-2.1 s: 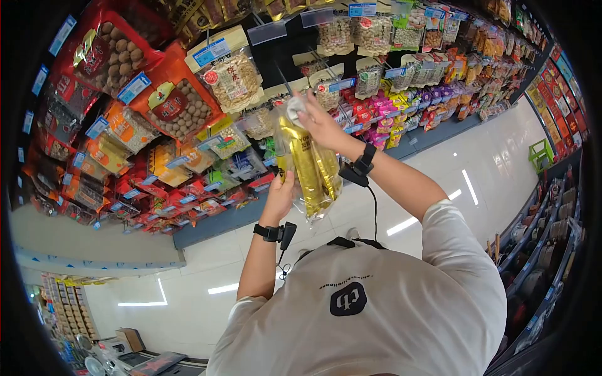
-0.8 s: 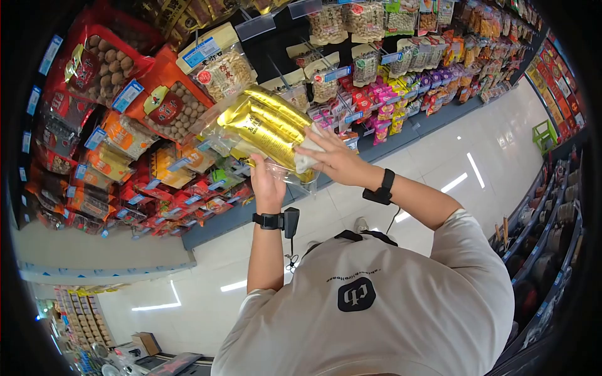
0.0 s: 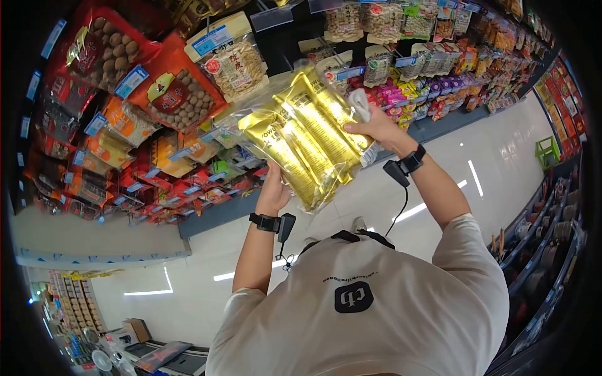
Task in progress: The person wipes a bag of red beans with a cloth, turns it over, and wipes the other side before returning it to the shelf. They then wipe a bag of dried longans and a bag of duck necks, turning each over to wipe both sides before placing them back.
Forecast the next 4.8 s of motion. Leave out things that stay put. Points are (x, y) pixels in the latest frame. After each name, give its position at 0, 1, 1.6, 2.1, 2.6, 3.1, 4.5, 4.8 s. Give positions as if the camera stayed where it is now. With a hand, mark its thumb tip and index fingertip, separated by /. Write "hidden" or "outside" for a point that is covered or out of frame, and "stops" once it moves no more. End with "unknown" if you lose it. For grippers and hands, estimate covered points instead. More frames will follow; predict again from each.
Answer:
clear bag of gold-wrapped duck necks: (303, 139) (281, 135) (275, 135) (285, 136) (284, 135) (287, 141) (302, 151) (305, 153)
white wiping cloth: (360, 105) (326, 162) (324, 141) (339, 121) (320, 121) (319, 120) (319, 90) (318, 87)
left hand: (270, 159)/(289, 148) (279, 166)/(285, 150) (273, 167)/(277, 150) (288, 168)/(290, 149) (292, 173)/(289, 151) (298, 176)/(294, 155) (307, 191)/(304, 166) (307, 190)/(302, 166)
right hand: (345, 128)/(343, 110) (335, 160)/(322, 132) (330, 143)/(328, 123) (335, 128)/(329, 121) (320, 132)/(316, 120) (318, 132)/(312, 120) (316, 102)/(311, 90) (314, 97)/(309, 88)

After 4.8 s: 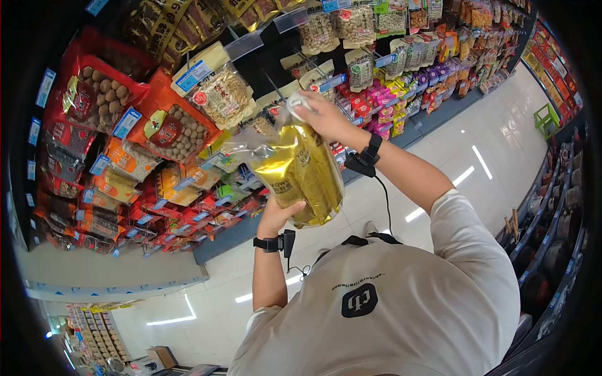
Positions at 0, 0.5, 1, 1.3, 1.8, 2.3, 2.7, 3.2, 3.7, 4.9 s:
clear bag of gold-wrapped duck necks: (296, 169) (297, 176) (302, 177) (298, 170) (301, 168) (300, 168) (298, 164) (305, 168) (299, 173) (261, 140)
white wiping cloth: (297, 104) (288, 140) (295, 148) (307, 134) (316, 140) (353, 106) (341, 112) (356, 121) (350, 109) (318, 169)
left hand: (303, 204)/(296, 182) (303, 206)/(297, 186) (302, 198)/(294, 179) (298, 197)/(286, 179) (306, 198)/(295, 181) (296, 201)/(286, 185) (255, 176)/(261, 165) (252, 170)/(262, 162) (261, 165)/(276, 162) (252, 150)/(244, 139)
right hand: (294, 114)/(289, 106) (294, 138)/(287, 128) (296, 153)/(280, 142) (313, 135)/(299, 121) (324, 137)/(311, 125) (337, 116)/(336, 109) (324, 132)/(326, 124) (345, 130)/(343, 124) (330, 122)/(329, 112) (300, 190)/(313, 162)

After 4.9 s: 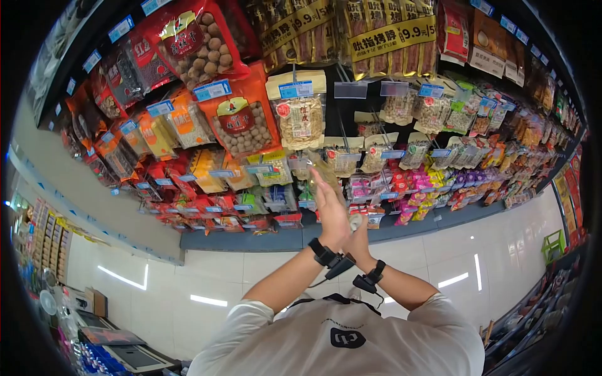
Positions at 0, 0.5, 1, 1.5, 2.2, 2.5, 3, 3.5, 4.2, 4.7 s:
clear bag of gold-wrapped duck necks: (325, 176) (355, 181) (314, 74) (294, 40) (309, 36) (309, 33) (302, 32) (305, 32) (305, 31) (301, 35)
white wiping cloth: (355, 222) (403, 194) (393, 57) outside outside outside outside outside outside (332, 157)
left hand: (321, 181)/(314, 168) (294, 191)/(269, 158) (259, 73)/(237, 58) (246, 22)/(236, 28) (251, 9)/outside outside outside outside outside (264, 181)/(262, 171)
right hand: (332, 233)/(353, 214) (371, 201)/(376, 189) (367, 53)/(374, 50) outside outside outside outside outside (349, 1)/outside (324, 167)/(326, 153)

